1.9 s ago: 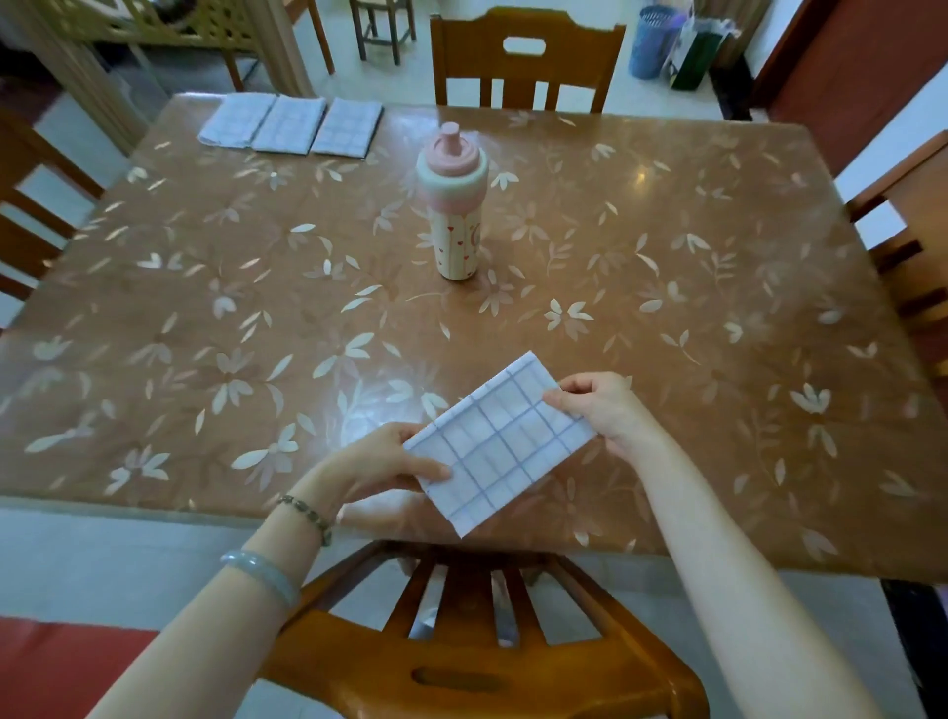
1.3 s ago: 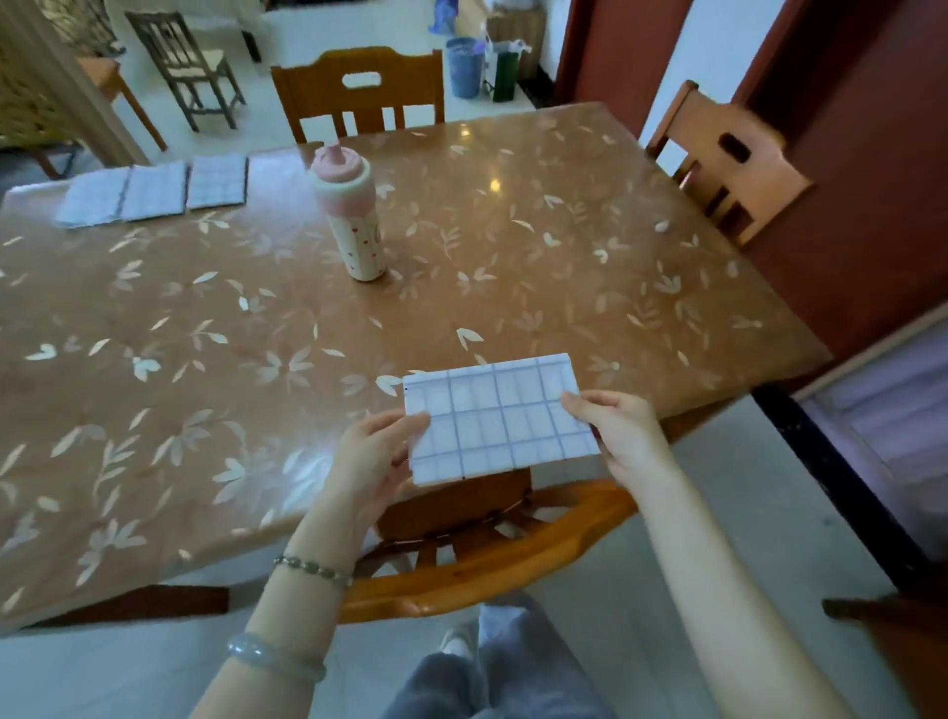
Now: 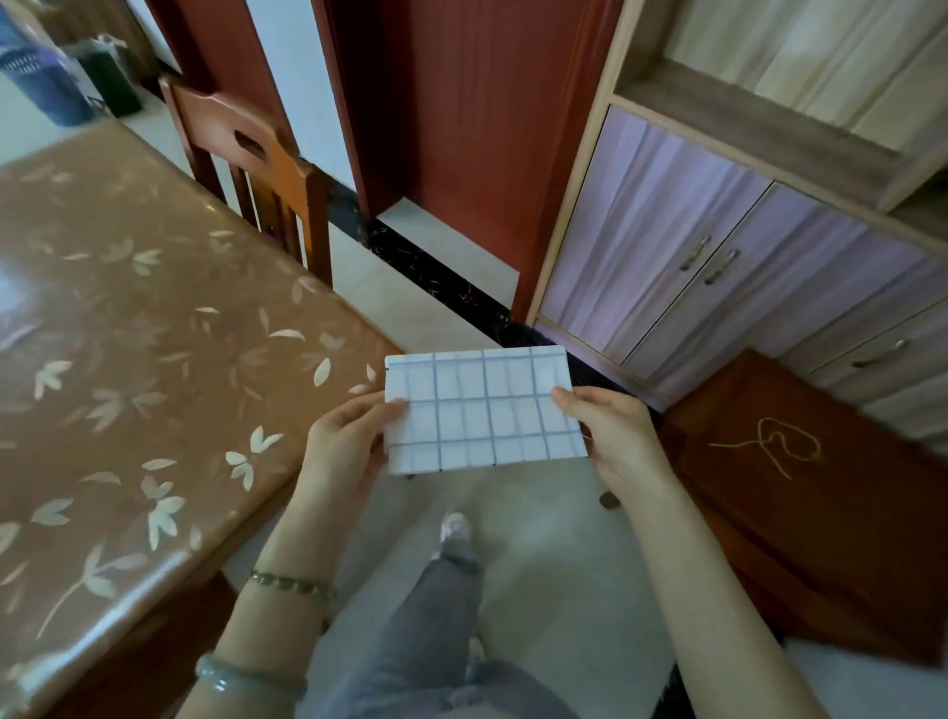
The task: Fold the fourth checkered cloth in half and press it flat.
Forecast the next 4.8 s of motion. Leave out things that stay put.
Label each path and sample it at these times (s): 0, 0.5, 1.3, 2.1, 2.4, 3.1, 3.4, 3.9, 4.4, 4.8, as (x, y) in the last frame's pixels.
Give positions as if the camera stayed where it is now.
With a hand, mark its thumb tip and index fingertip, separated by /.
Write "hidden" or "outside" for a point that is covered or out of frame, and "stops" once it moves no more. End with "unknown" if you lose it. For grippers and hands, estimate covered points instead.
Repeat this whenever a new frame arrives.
folded white checkered cloth: (483, 409) (469, 212) (403, 66) outside outside outside outside outside outside outside
left hand: (404, 407)/(407, 405) (402, 213)/(409, 214) (363, 79)/(366, 79) outside outside outside outside outside outside outside
right hand: (552, 394)/(548, 397) (518, 197)/(517, 202) (431, 49)/(432, 50) outside outside outside outside outside outside outside

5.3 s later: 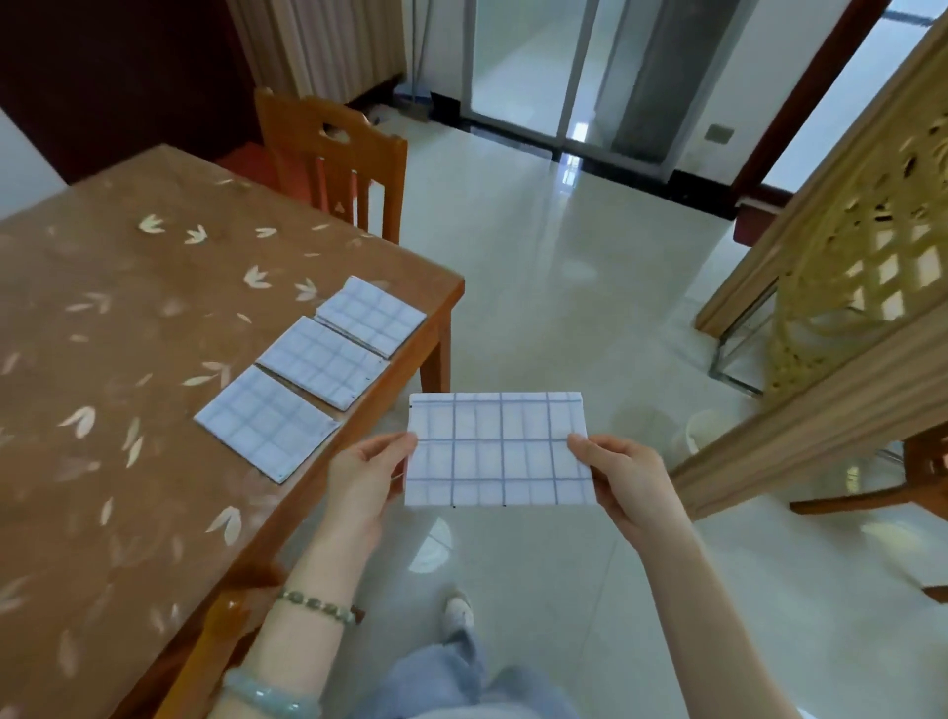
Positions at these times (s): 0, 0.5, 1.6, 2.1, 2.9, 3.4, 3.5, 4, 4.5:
folded white checkered cloth: (499, 449) (455, 309) (408, 270) stops
left hand: (414, 439)/(418, 434) (388, 306)/(392, 307) (370, 253)/(373, 247) (372, 258)/(361, 253) (401, 319)/(376, 319) (416, 328)/(386, 322) (416, 329)/(386, 320) (370, 357)/(333, 362) (367, 372)/(337, 376)
right hand: (568, 443)/(560, 451) (505, 293)/(503, 299) (434, 288)/(439, 297) (438, 282)/(450, 289) (422, 286)/(418, 288) (424, 294)/(421, 295) (424, 294)/(421, 295) (387, 333)/(372, 330) (387, 364)/(386, 370)

